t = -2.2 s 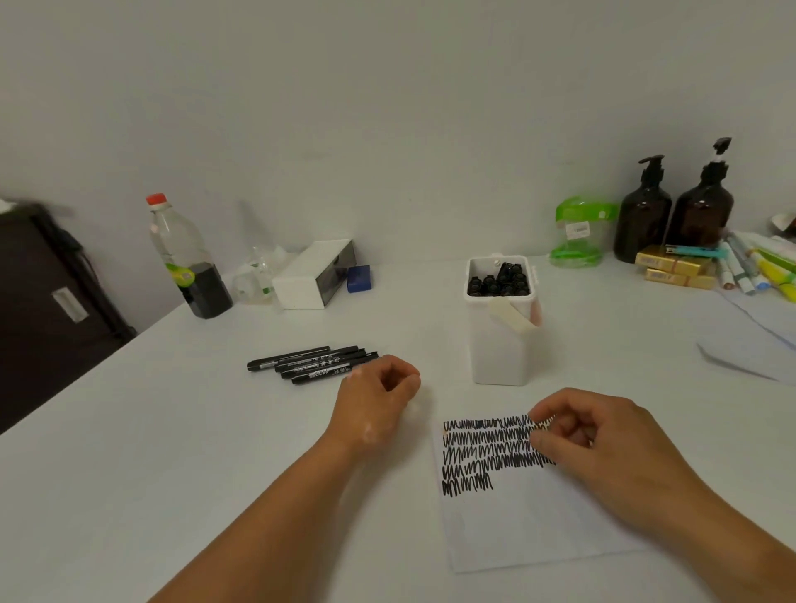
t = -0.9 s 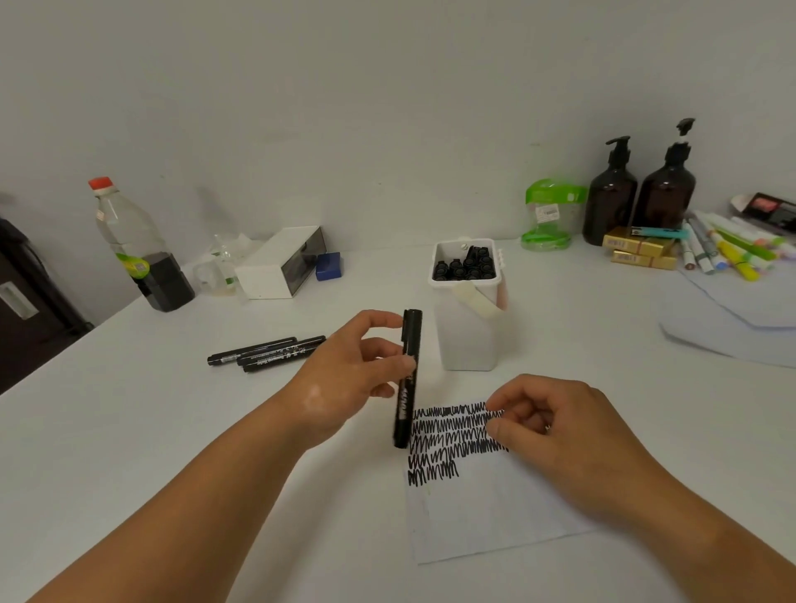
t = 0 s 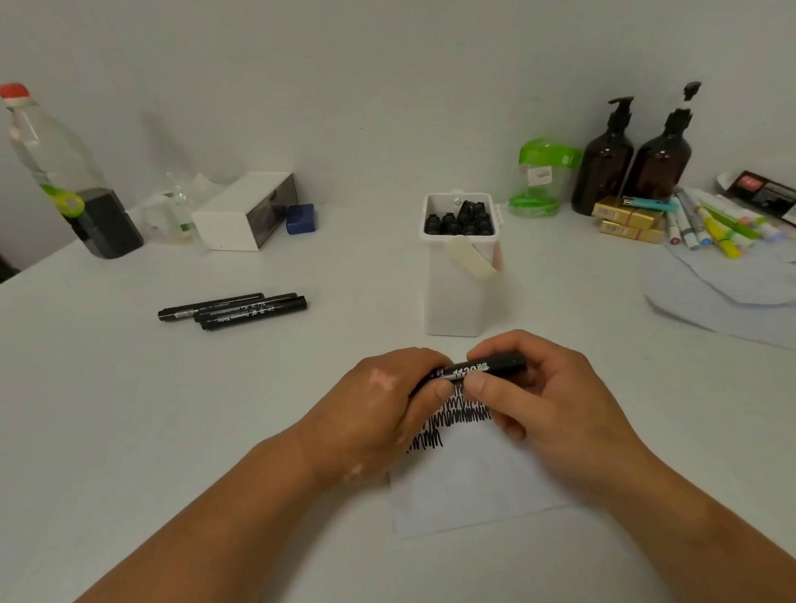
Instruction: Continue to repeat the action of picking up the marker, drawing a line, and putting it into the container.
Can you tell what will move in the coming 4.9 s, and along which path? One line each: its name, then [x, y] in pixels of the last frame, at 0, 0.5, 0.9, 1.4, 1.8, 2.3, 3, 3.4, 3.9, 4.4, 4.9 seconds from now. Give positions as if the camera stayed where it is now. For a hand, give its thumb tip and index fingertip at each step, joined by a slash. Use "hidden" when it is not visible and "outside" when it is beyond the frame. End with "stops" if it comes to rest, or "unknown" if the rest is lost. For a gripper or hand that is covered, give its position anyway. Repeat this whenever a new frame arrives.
black permanent marker: [458, 372] [473, 373] [478, 375] [519, 368] [498, 391] [495, 394] [506, 393] [547, 357] [531, 348] [483, 359] [470, 363]
left hand: [450, 379]/[455, 373] [466, 377]/[456, 385] [467, 384]/[468, 377] [466, 494]/[455, 386] [455, 476]/[448, 378] [454, 475]/[447, 378] [455, 476]/[445, 378] [423, 391]/[421, 334] [413, 373]/[415, 348] [429, 373]/[436, 361] [422, 343]/[411, 369]
right hand: [466, 381]/[469, 365] [461, 377]/[460, 370] [468, 381]/[460, 371] [510, 362]/[483, 367] [459, 397]/[456, 388] [452, 401]/[455, 394] [463, 405]/[465, 401] [500, 359]/[515, 370] [531, 339]/[526, 347] [498, 362]/[484, 353] [477, 370]/[481, 366]

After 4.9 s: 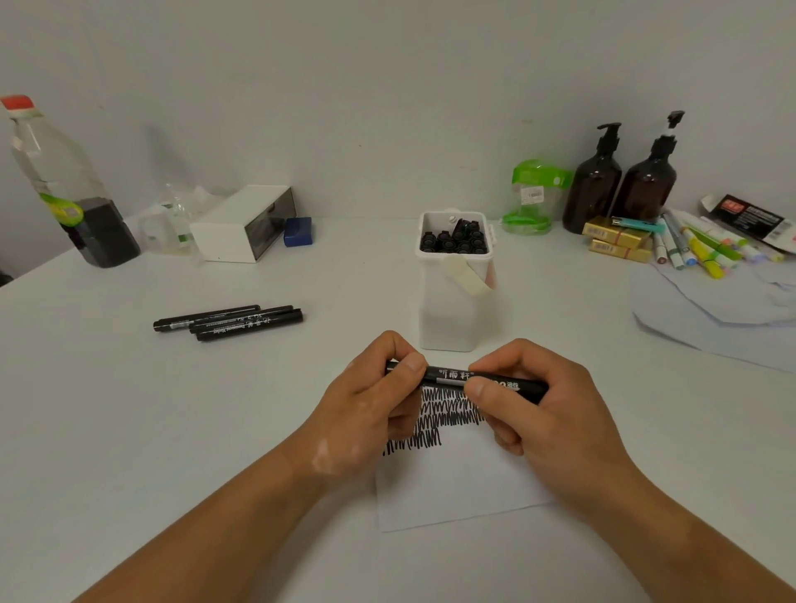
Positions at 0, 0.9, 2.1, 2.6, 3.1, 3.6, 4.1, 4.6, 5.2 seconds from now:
black permanent marker: [464, 379] [458, 371] [536, 323] [479, 151] [448, 202] [437, 235] [442, 227] hidden hidden
left hand: [417, 358]/[405, 384] [426, 379]/[422, 364] [378, 345]/[387, 341] [357, 339]/[360, 340] [359, 339]/[360, 337] [362, 341]/[364, 340] [357, 337]/[360, 339] [358, 352]/[363, 353] [260, 328]/[262, 314]
right hand: [470, 385]/[474, 382] [480, 385]/[463, 367] [558, 335]/[558, 320] [482, 135]/[483, 125] [445, 203]/[450, 175] [440, 217]/[447, 213] [466, 177]/[467, 184] [479, 391]/[486, 374] [477, 393]/[487, 379]

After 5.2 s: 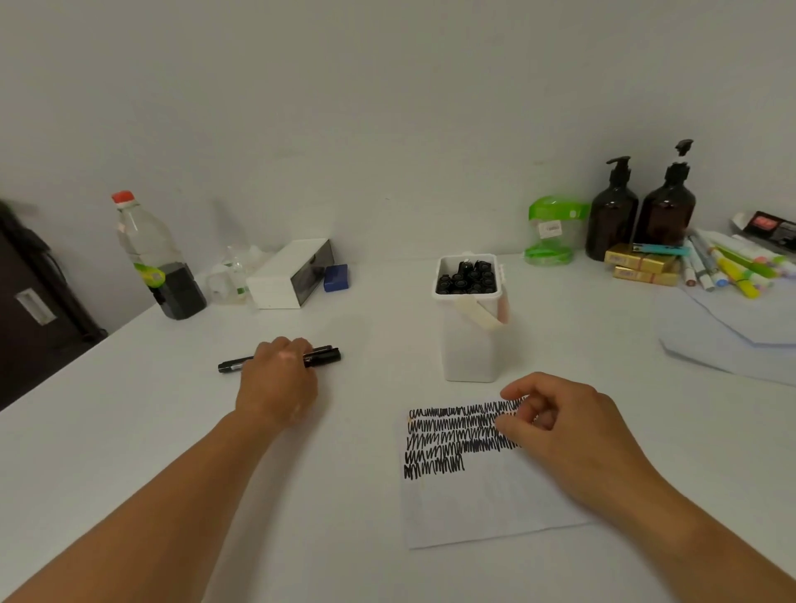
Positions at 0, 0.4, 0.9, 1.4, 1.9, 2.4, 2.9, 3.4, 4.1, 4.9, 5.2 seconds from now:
black permanent marker: [306, 362] [309, 369] [362, 378] [460, 406] [473, 408] [495, 416] [530, 401] [511, 425] [518, 427] [548, 394] [539, 385]
left hand: [304, 366]/[306, 353] [307, 370]/[311, 360] [374, 359]/[365, 340] [449, 414]/[441, 391] [465, 416]/[468, 429] [483, 425]/[474, 438] [449, 436]/[448, 416] [478, 507]/[472, 423] [476, 507]/[470, 424] [460, 461]/[451, 394] [416, 412]/[418, 374]
right hand: [496, 420]/[503, 406] [496, 421]/[504, 407] [493, 422]/[500, 410] [480, 427]/[481, 401] [470, 418]/[472, 402] [469, 421]/[475, 422] [508, 407]/[488, 407] [472, 443]/[472, 429] [481, 447]/[480, 439] [503, 405]/[515, 405] [505, 391]/[505, 385]

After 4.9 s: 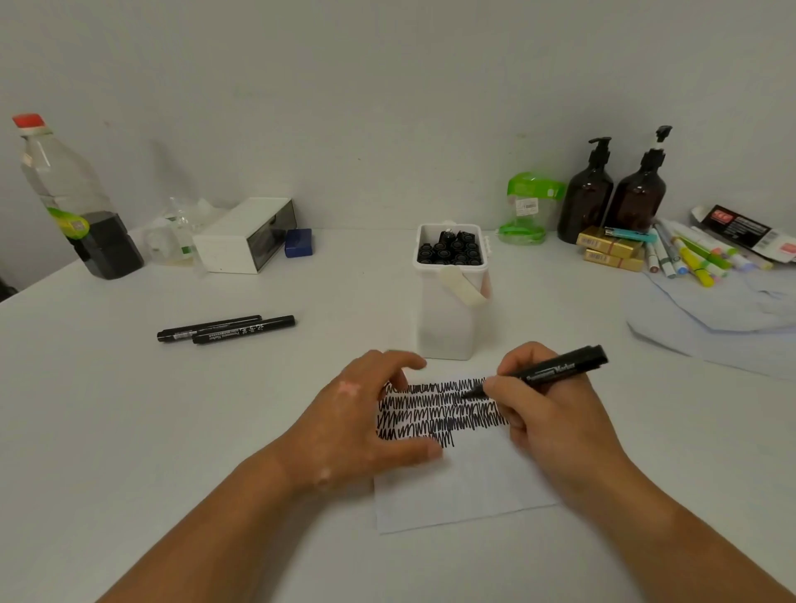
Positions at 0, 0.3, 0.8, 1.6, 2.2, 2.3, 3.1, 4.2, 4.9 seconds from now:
black permanent marker: [535, 374] [527, 365] [511, 365] [455, 396] [455, 397] [456, 397] [412, 379] [467, 162] [436, 217]
left hand: [438, 443]/[428, 372] [389, 390]/[395, 350] [417, 392]/[429, 369] [420, 355]/[402, 393] [418, 351]/[397, 393] [418, 351]/[396, 394] [420, 366]/[438, 359] [364, 346]/[370, 348] [365, 343]/[370, 347]
right hand: [486, 385]/[498, 385] [490, 370]/[489, 364] [506, 362]/[498, 366] [439, 407]/[453, 392] [442, 407]/[455, 396] [440, 409]/[454, 399] [447, 389]/[451, 397] [463, 129]/[477, 123] [427, 212]/[425, 200]

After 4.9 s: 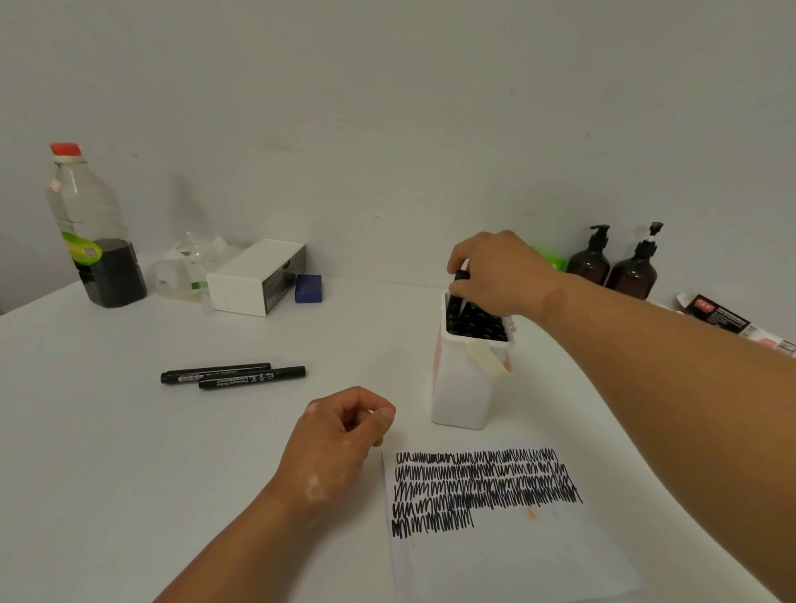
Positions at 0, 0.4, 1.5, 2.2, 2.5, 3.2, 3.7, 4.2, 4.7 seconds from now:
black permanent marker: [460, 287] [457, 309] hidden hidden hidden hidden hidden hidden hidden
black permanent marker: [252, 377] [252, 377] [252, 377] [260, 376] [268, 382] [456, 439] [504, 511] [471, 443] [508, 475]
left hand: [388, 408]/[395, 414] [389, 410]/[396, 416] [381, 414]/[386, 421] [255, 375]/[265, 364] [272, 378]/[272, 378] [452, 421]/[467, 423] [505, 491]/[505, 457] [456, 455]/[442, 427] [486, 491]/[496, 501]
right hand: [453, 282]/[450, 270] [453, 292]/[459, 288] [503, 453]/[511, 449] [484, 494]/[493, 485] [488, 491]/[497, 483] [491, 470]/[495, 462] [495, 459]/[497, 444] [494, 471]/[497, 445] [491, 484]/[489, 471]

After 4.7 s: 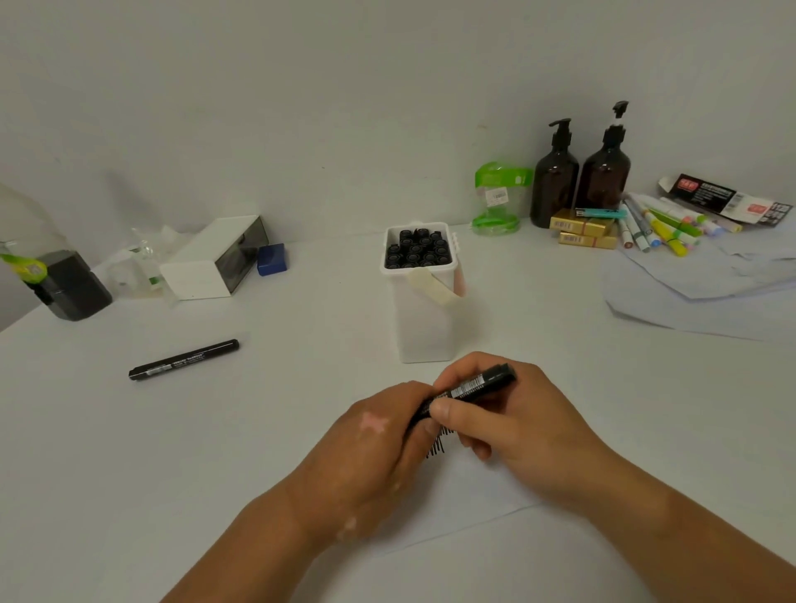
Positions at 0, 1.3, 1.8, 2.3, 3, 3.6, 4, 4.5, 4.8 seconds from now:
black permanent marker: [454, 397] [472, 405] [470, 404] [479, 402] [507, 358] [476, 372] [449, 384] [440, 383] [437, 383]
left hand: [439, 416]/[452, 423] [441, 481]/[424, 393] [440, 480]/[422, 394] [442, 481]/[422, 395] [386, 395]/[389, 344] [409, 400]/[416, 381] [390, 375]/[400, 391] [395, 364]/[385, 396] [411, 381]/[398, 390]
right hand: [435, 408]/[435, 396] [446, 418]/[438, 407] [443, 417]/[440, 407] [447, 413]/[448, 408] [480, 363]/[476, 357] [482, 363]/[479, 370] [472, 382]/[464, 377] [453, 387]/[465, 386] [450, 388]/[461, 387]

